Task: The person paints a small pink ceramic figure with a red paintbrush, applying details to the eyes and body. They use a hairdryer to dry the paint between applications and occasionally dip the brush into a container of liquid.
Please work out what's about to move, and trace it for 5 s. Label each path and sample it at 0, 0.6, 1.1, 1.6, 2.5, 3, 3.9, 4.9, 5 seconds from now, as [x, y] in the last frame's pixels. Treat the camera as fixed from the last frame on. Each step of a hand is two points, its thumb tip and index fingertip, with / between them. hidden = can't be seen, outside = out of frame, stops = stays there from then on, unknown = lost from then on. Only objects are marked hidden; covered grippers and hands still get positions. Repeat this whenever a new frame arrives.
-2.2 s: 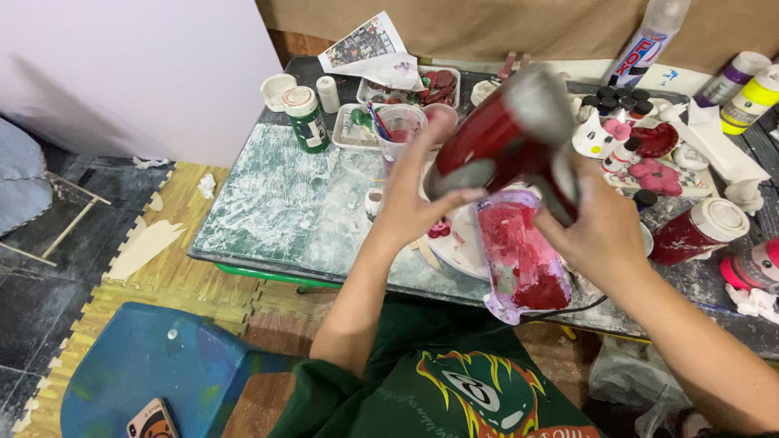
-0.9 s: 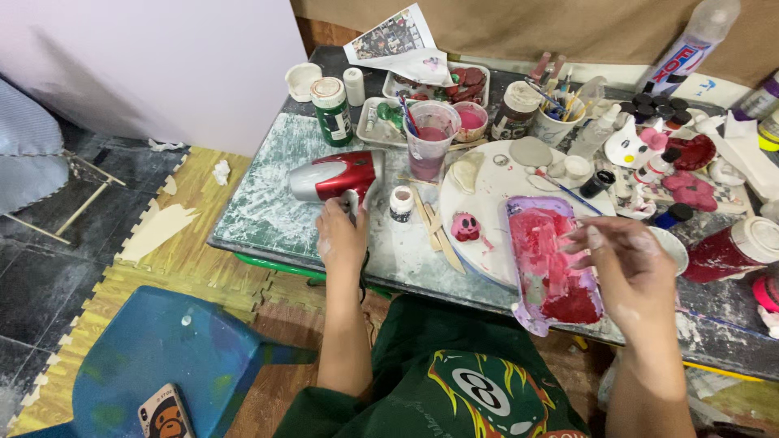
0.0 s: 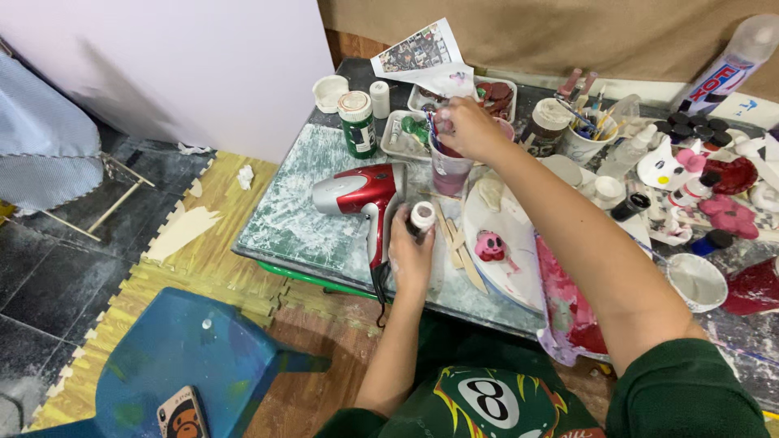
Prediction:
small white paint bottle: [420, 219] [426, 218] [426, 217] [429, 228] [578, 309] [578, 304] [547, 284] [454, 241] [454, 241]
red paintbrush: [436, 131] [491, 96] outside [714, 332] [690, 432] [684, 405] [744, 365] outside outside
left hand: [431, 226]/[405, 205] [436, 228]/[414, 207] [434, 227]/[414, 208] [437, 231]/[412, 209] [557, 315]/[551, 286] [555, 314]/[550, 278] [526, 298]/[524, 261] [453, 273]/[411, 237] [476, 287]/[440, 245]
right hand: [441, 139]/[440, 125] [490, 87]/[505, 82] outside [716, 325]/[718, 329] [632, 400]/[653, 403] [623, 371]/[647, 372] outside/[758, 374] outside outside

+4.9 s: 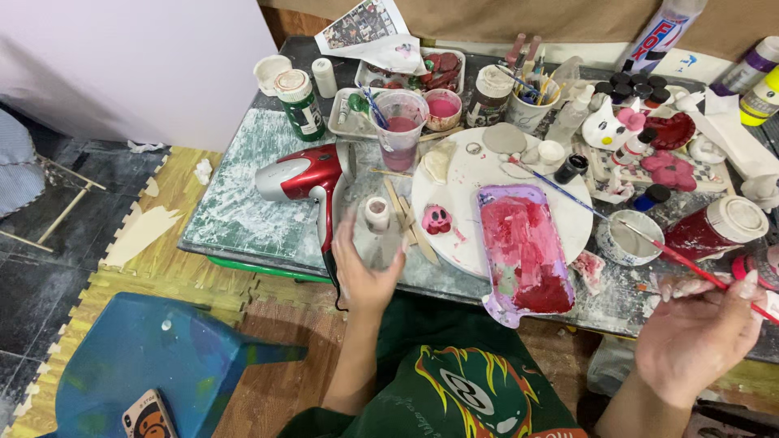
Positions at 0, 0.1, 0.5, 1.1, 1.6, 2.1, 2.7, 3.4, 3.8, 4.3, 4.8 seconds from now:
red paintbrush: [704, 273] [701, 276] [676, 279] [618, 357] [596, 364] [589, 360] [588, 360] [606, 367] [610, 364] [604, 362] [604, 362]
small pink ceramic figure: [437, 219] [437, 219] [434, 221] [485, 262] [491, 274] [489, 274] stops
left hand: [400, 248]/[352, 218] [423, 260]/[381, 222] [441, 236]/[425, 201] [488, 283]/[476, 239] [498, 297]/[483, 251] [497, 299]/[483, 254] stops
right hand: [737, 298]/[717, 291] [734, 297]/[716, 289] [675, 284]/[677, 287] [656, 360]/[655, 360] [610, 377]/[609, 373] [599, 365]/[611, 369] [599, 367]/[614, 369] [623, 382]/[632, 375] [633, 382]/[650, 374] [623, 376]/[633, 367] [618, 368]/[638, 361]

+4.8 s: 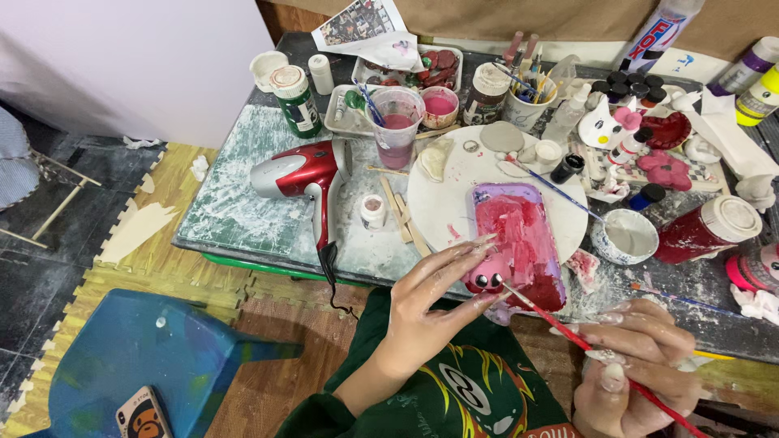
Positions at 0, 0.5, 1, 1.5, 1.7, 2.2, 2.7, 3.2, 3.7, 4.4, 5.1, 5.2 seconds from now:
red paintbrush: [602, 359] [606, 357] [609, 358] [610, 361] [610, 361] [605, 358] [616, 363] [577, 355] [580, 357] [710, 361] [587, 344] [589, 344]
small pink ceramic figure: [486, 274] [485, 273] [485, 273] [485, 274] [485, 274] [485, 274] [486, 272] [487, 269] [487, 270] [450, 245] [467, 259] [468, 259]
left hand: [492, 301]/[477, 254] [493, 300]/[479, 250] [492, 300]/[477, 250] [493, 302]/[478, 248] [492, 302]/[479, 248] [493, 300]/[477, 249] [491, 298]/[477, 249] [493, 294]/[478, 251] [492, 293]/[478, 248] [459, 268]/[443, 221] [472, 285]/[459, 238] [474, 287]/[461, 239]
right hand: [617, 365]/[636, 358] [617, 368]/[633, 357] [621, 364]/[640, 359] [630, 368]/[647, 367] [626, 370]/[647, 361] [621, 361]/[633, 357] [640, 379]/[653, 371] [591, 365]/[608, 361] [592, 366]/[613, 363] [719, 369]/[706, 360] [583, 334]/[591, 334] [588, 340]/[596, 338]

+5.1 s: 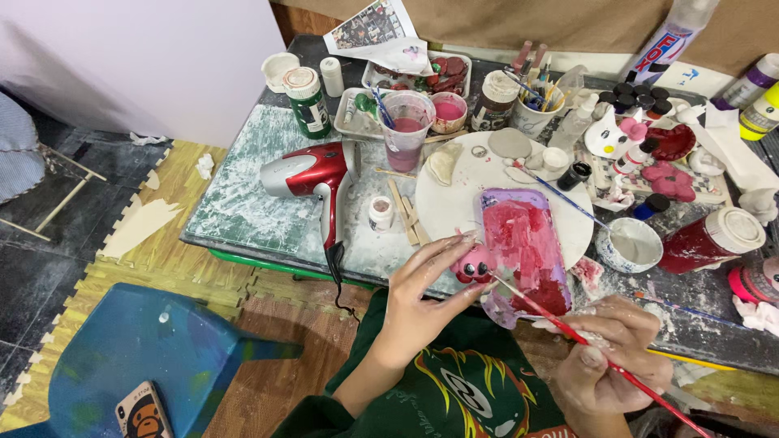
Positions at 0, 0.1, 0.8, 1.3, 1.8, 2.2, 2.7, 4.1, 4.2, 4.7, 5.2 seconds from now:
red paintbrush: [593, 350] [595, 351] [569, 359] [573, 362] [584, 362] [684, 347] [708, 331] [771, 377] [772, 381] [760, 406] [703, 387]
small pink ceramic figure: [473, 264] [475, 264] [479, 271] [479, 271] [478, 271] [409, 236] [399, 233] stops
crumpled paint-stained tissue: [589, 275] [589, 275] [589, 275] [589, 275] [589, 275] [589, 275] [589, 275] [583, 265] [586, 271] [656, 306] [625, 293]
left hand: [479, 290]/[468, 242] [480, 291]/[469, 243] [488, 293]/[469, 243] [489, 294]/[470, 243] [488, 295]/[469, 244] [421, 253]/[403, 216] [404, 249]/[396, 216] [571, 283]/[583, 248] [575, 282]/[582, 247] [636, 303]/[648, 286] [620, 292]/[637, 283]
right hand: [589, 341]/[597, 341] [594, 347]/[602, 345] [568, 356]/[589, 349] [568, 355]/[596, 358] [596, 380]/[622, 373] [697, 348]/[697, 350] [724, 349]/[710, 342] outside/[770, 385] outside/[770, 389] [759, 397]/[761, 402] [692, 368]/[707, 373]

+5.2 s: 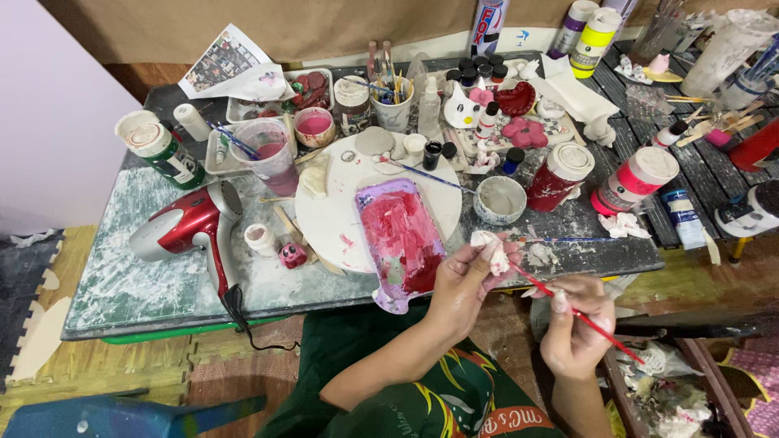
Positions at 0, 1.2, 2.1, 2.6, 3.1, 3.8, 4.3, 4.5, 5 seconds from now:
red paintbrush: [570, 309] [581, 312] [559, 337] [658, 316] [594, 259] [451, 224] [422, 215] stops
crumpled paint-stained tissue: [491, 251] [477, 259] [485, 254] [511, 241] [484, 234] hidden hidden hidden [487, 245]
left hand: [489, 250]/[505, 237] [471, 250]/[499, 242] [484, 248]/[501, 242] [506, 244]/[516, 226] [487, 250]/[499, 222] [456, 340]/[463, 301] [273, 280]/[249, 263] [314, 283]/[277, 264] [318, 268]/[284, 249]
right hand: [558, 296]/[569, 296] [584, 299]/[584, 312] [545, 318]/[552, 322] [678, 314]/[656, 328] [597, 263]/[593, 258] [455, 231]/[447, 218] [413, 248]/[411, 240] [393, 258]/[388, 242] [393, 270]/[388, 259]

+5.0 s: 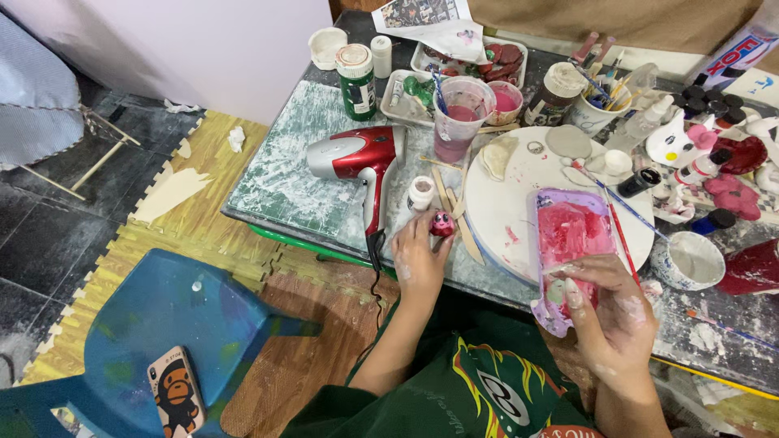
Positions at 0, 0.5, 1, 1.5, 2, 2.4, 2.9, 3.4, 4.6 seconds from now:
red and silver hairdryer: [363, 155] [363, 155] [363, 155] [363, 155] [363, 155] [363, 150] [367, 118] [673, 160] [691, 258]
small pink ceramic figure: [442, 224] [428, 224] [402, 230] [381, 230] [309, 228] [304, 233] [298, 236] [432, 190] [515, 220]
left hand: [451, 239]/[428, 207] [439, 239]/[412, 210] [413, 248]/[374, 221] [398, 245]/[358, 218] [306, 239]/[300, 212] [284, 249]/[309, 214] [275, 251]/[306, 218] [447, 205]/[418, 170] [522, 234]/[489, 195]
right hand: [570, 287]/[573, 274] [509, 280]/[508, 264] [447, 246]/[427, 219] [422, 233]/[397, 222] [373, 244]/[389, 205] [361, 213]/[393, 179] [408, 188]/[387, 183] [615, 285]/[579, 237] [654, 294]/[705, 279]

